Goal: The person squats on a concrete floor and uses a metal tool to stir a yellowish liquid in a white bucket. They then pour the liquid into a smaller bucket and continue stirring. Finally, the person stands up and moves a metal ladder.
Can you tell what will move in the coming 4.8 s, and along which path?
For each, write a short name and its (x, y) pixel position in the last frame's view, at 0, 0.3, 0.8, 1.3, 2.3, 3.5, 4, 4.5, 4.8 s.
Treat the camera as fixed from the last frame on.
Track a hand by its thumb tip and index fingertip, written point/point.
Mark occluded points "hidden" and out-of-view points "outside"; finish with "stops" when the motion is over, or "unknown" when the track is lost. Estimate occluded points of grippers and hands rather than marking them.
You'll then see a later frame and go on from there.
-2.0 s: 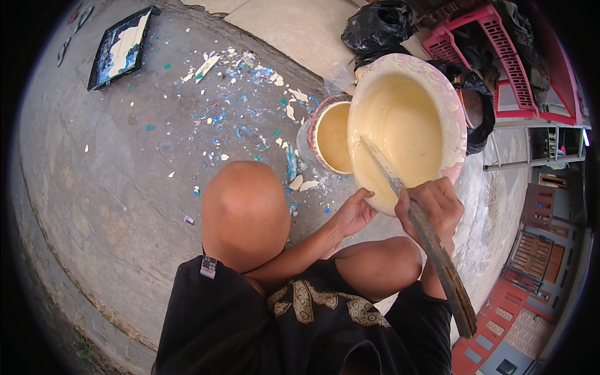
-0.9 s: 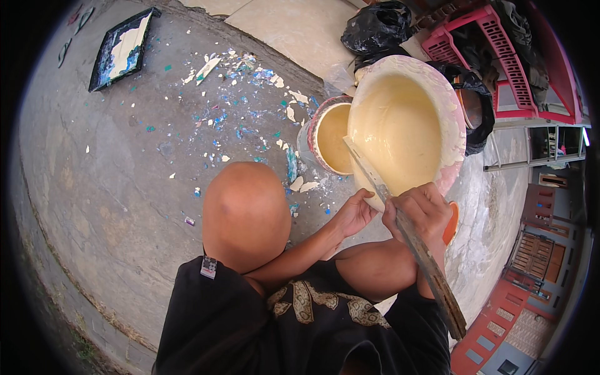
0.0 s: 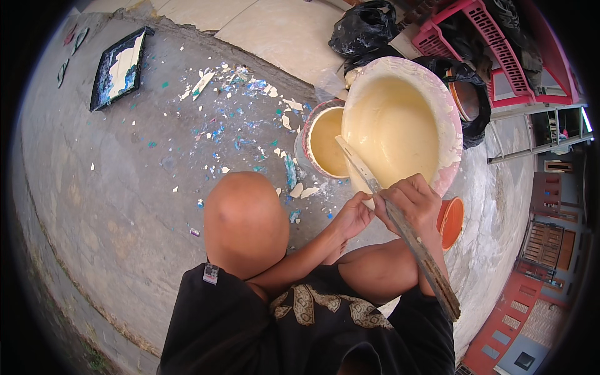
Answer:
wide white paint basin with spout: (401, 133) (404, 135) (411, 147) (422, 158) (414, 192) (411, 187) stops
long flat stirring stick: (401, 223) (410, 218) (438, 202) (440, 224) (412, 194) stops
paint-stained paintbrush: hidden hidden hidden hidden (436, 111) (417, 87) (466, 110) (375, 81) (358, 90)
left hand: (369, 196)/(377, 189) (371, 193)/(377, 190) (372, 196)/(376, 189) (369, 196)/(368, 185) (366, 190)/(352, 182) (298, 210)/(292, 188) (301, 207)/(301, 185) (330, 53)/(333, 69) (317, 38)/(315, 53)
right hand: (386, 200)/(390, 196) (394, 192)/(399, 192) (427, 184)/(431, 193) (462, 236)/(453, 239) (396, 231)/(389, 233) (425, 101)/(429, 93) (490, 125)/(483, 120) (416, 82)/(405, 78) (356, 130)/(363, 114)

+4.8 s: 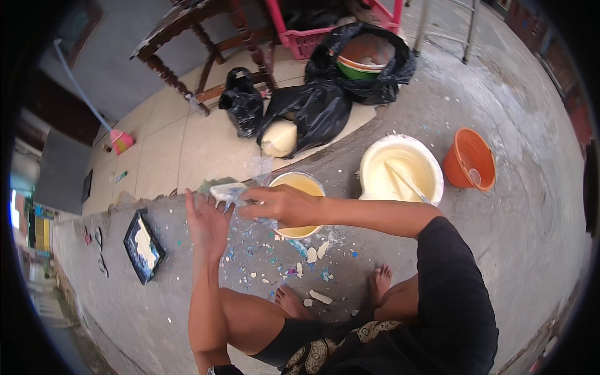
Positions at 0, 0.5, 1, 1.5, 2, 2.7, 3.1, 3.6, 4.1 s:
paint-stained paintbrush: (234, 193) (267, 162) (296, 189) (300, 203) (292, 206) (287, 213) (292, 188) (289, 203) (302, 191)
left hand: (184, 192)/(208, 183) (192, 194)/(210, 186) (166, 220)/(177, 205) (166, 224)/(178, 206) (167, 227)/(178, 207) unknown
right hand: (261, 217)/(246, 210) (273, 153)/(274, 154) (296, 191)/(293, 185) (303, 208)/(298, 205) (295, 206)/(287, 204) (290, 217)/(285, 209) (290, 193)/(288, 180) (285, 208)/(275, 198) (309, 196)/(297, 190)

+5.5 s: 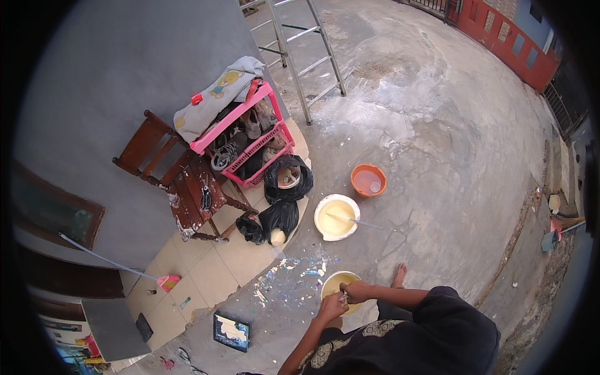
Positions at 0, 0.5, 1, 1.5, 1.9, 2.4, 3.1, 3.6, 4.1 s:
small paint bucket with handle: (342, 292) (440, 255) (479, 179) (457, 109) (407, 86) (374, 118) (381, 117) (363, 101) (362, 111)
paint-stained paintbrush: (343, 298) (440, 262) (487, 176) (458, 107) (411, 85) (377, 112) hidden hidden hidden
left hand: (347, 305)/(342, 299) (445, 267)/(443, 251) (485, 181)/(484, 173) (459, 111)/(457, 105) (415, 84)/(408, 85) (377, 112)/(375, 118) (377, 113)/(380, 117) (364, 95)/(367, 98) (362, 106)/(367, 108)
right hand: (346, 301)/(343, 290) (440, 270)/(435, 243) (489, 182)/(483, 152) (469, 110)/(456, 92) (441, 69)/(432, 63) (403, 29)/(399, 27) outside outside outside

